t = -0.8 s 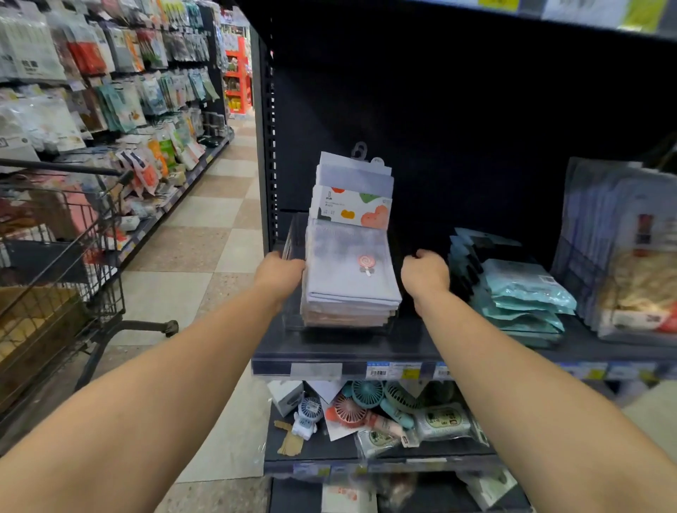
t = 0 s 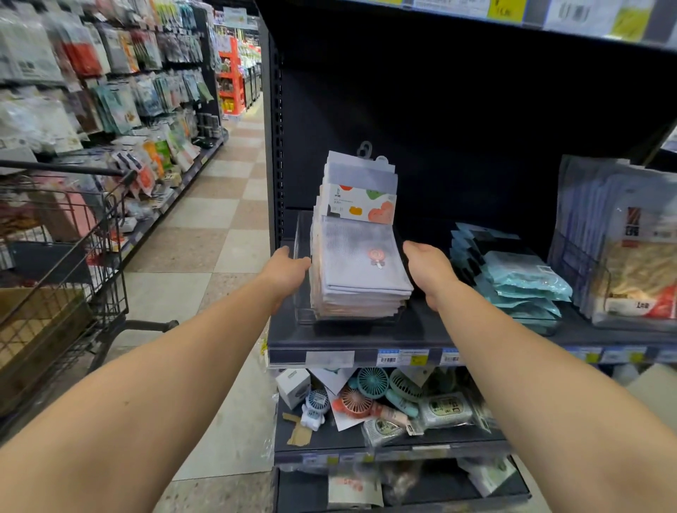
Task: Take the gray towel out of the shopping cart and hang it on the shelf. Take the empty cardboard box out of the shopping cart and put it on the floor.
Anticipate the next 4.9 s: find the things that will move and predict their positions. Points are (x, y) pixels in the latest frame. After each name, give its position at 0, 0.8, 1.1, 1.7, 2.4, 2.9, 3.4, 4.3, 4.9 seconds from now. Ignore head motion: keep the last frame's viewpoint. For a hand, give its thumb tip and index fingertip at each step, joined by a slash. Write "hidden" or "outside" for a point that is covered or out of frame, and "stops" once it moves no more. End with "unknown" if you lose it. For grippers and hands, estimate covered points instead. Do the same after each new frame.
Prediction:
empty brown cardboard box: (32, 336) (32, 336) (32, 336) (32, 336) (32, 336) (32, 336) (32, 336) (13, 345) outside
left hand: (304, 258)/(283, 246) (328, 315)/(301, 289) (281, 376)/(249, 336) outside outside outside outside outside outside
right hand: (404, 242)/(405, 243) (399, 310)/(417, 284) (341, 368)/(363, 321) outside/(22, 347) outside outside outside (2, 352)/(44, 344) outside/(22, 329)

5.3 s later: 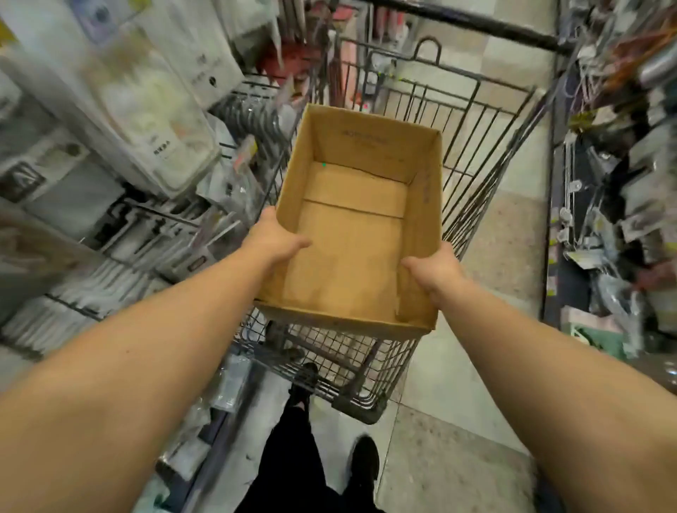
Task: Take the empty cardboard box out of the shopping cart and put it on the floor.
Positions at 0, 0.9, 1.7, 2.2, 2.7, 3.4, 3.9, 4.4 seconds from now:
empty brown cardboard box: (354, 224) outside hidden hidden hidden hidden hidden hidden
left hand: (312, 235)/(278, 210) outside unknown
right hand: (402, 257)/(427, 248) outside/(249, 512) unknown

